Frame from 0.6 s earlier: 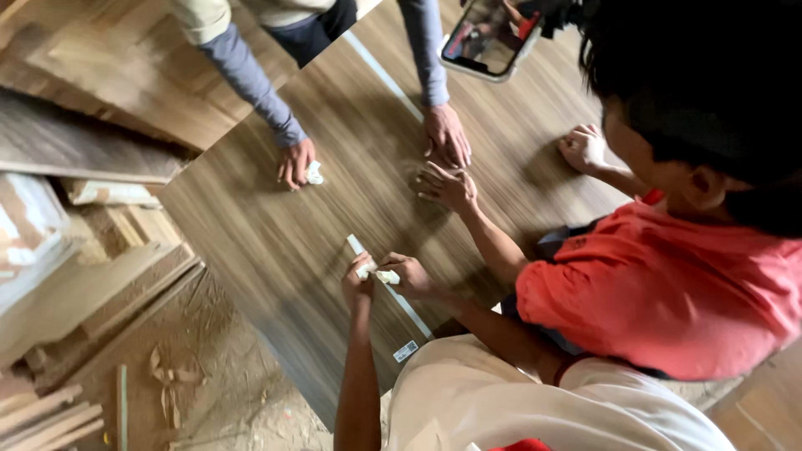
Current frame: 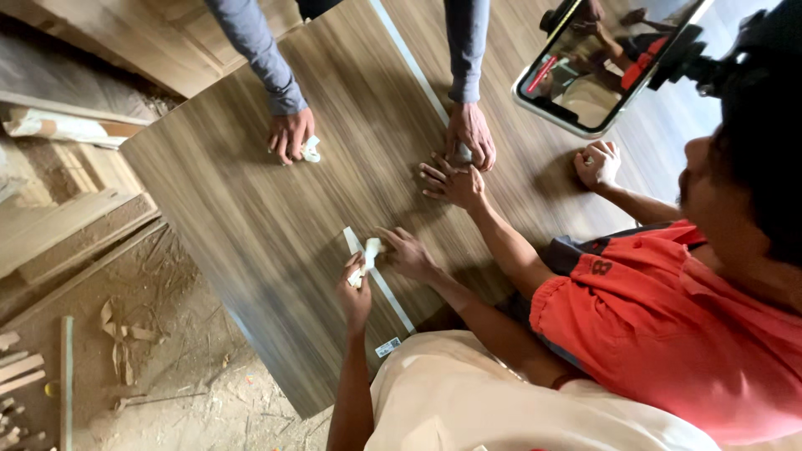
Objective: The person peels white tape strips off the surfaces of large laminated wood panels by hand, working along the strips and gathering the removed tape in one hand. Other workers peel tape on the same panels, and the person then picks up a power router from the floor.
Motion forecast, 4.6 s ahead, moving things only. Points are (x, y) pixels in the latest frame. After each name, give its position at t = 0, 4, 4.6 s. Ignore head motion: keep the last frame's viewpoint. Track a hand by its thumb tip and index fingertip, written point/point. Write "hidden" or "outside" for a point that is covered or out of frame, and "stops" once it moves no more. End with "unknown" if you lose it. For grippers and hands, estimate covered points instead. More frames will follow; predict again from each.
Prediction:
crumpled wad of white tape: (363, 263) (360, 316) (356, 299)
left hand: (366, 265)/(363, 251) (360, 300)/(355, 290) (354, 298)/(328, 266)
right hand: (444, 161)/(405, 148) (331, 279)/(333, 278) (350, 277)/(340, 270)

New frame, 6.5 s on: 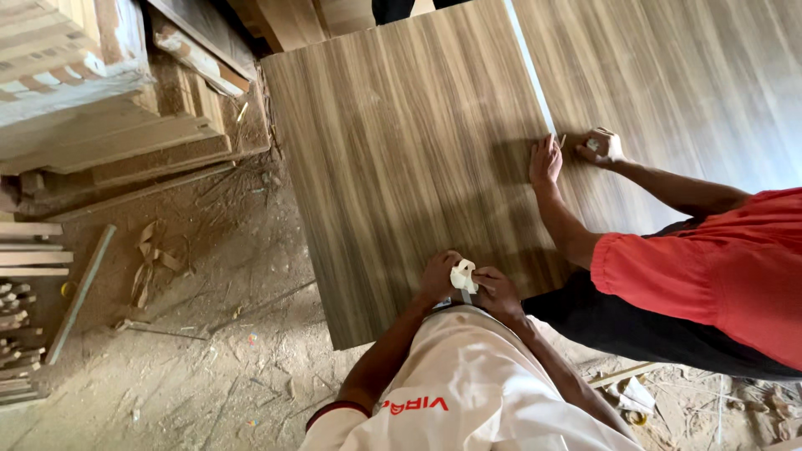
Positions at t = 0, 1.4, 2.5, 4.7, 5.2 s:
crumpled wad of white tape: (464, 277) (446, 293) (455, 338) (539, 370) (536, 365)
left hand: (469, 275)/(467, 257) (453, 293)/(452, 282) (462, 331)/(464, 319) unknown
right hand: (478, 284)/(469, 274) (465, 304)/(457, 297) (477, 350)/(468, 341) (521, 370)/(536, 344) (517, 365)/(533, 339)

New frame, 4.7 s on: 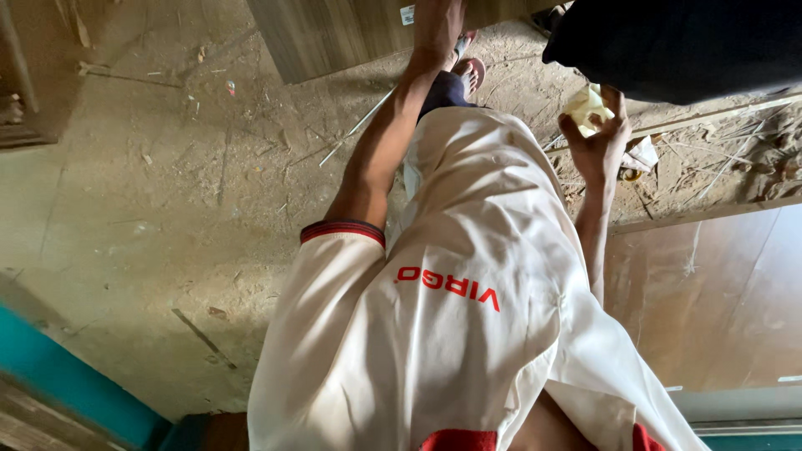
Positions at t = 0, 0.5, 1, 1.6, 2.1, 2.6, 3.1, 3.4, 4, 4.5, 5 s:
crumpled wad of white tape: (586, 109) (584, 103) (590, 104) (609, 122) (654, 152) (743, 215) outside outside outside outside outside
right hand: (562, 110)/(595, 74) (559, 104)/(593, 66) (568, 110)/(599, 74) (587, 124)/(623, 102) (634, 154)/(669, 139) (733, 207)/(757, 208) outside outside outside unknown

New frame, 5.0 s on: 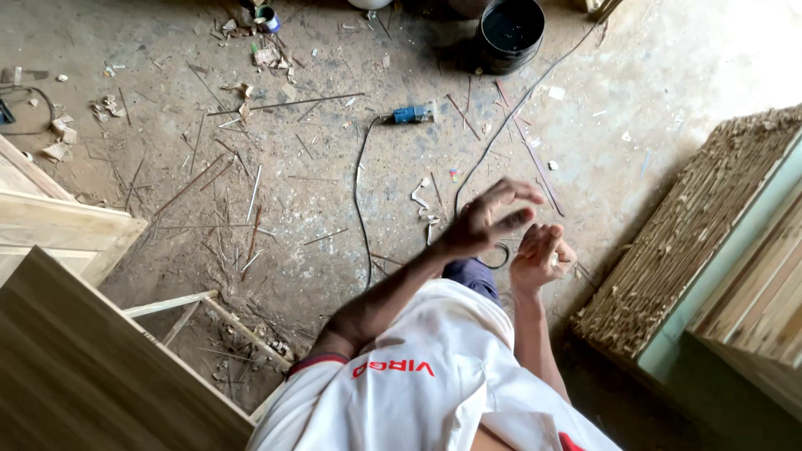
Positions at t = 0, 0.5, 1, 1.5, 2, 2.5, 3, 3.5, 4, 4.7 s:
crumpled wad of white tape: (551, 257) (564, 23) outside outside hidden hidden hidden hidden hidden hidden
blue corded power router: (412, 114) (412, 114) (412, 114) (412, 114) (412, 114) (412, 114) (409, 128) (422, 114) (392, 136) (447, 327)
left hand: (533, 220)/(540, 203) outside outside (439, 143)/(436, 156) (508, 144)/(513, 160) (500, 116)/(487, 159) (488, 130)/(478, 167) (455, 124)/(450, 151) (398, 107)/(389, 166) (437, 275)/(452, 365)
right hand: (557, 238)/(533, 256) (555, 31)/(565, 8) outside outside outside (452, 63)/(451, 57) (420, 143)/(409, 122) (445, 114)/(433, 116) (417, 114)/(390, 133) (303, 306)/(289, 354)

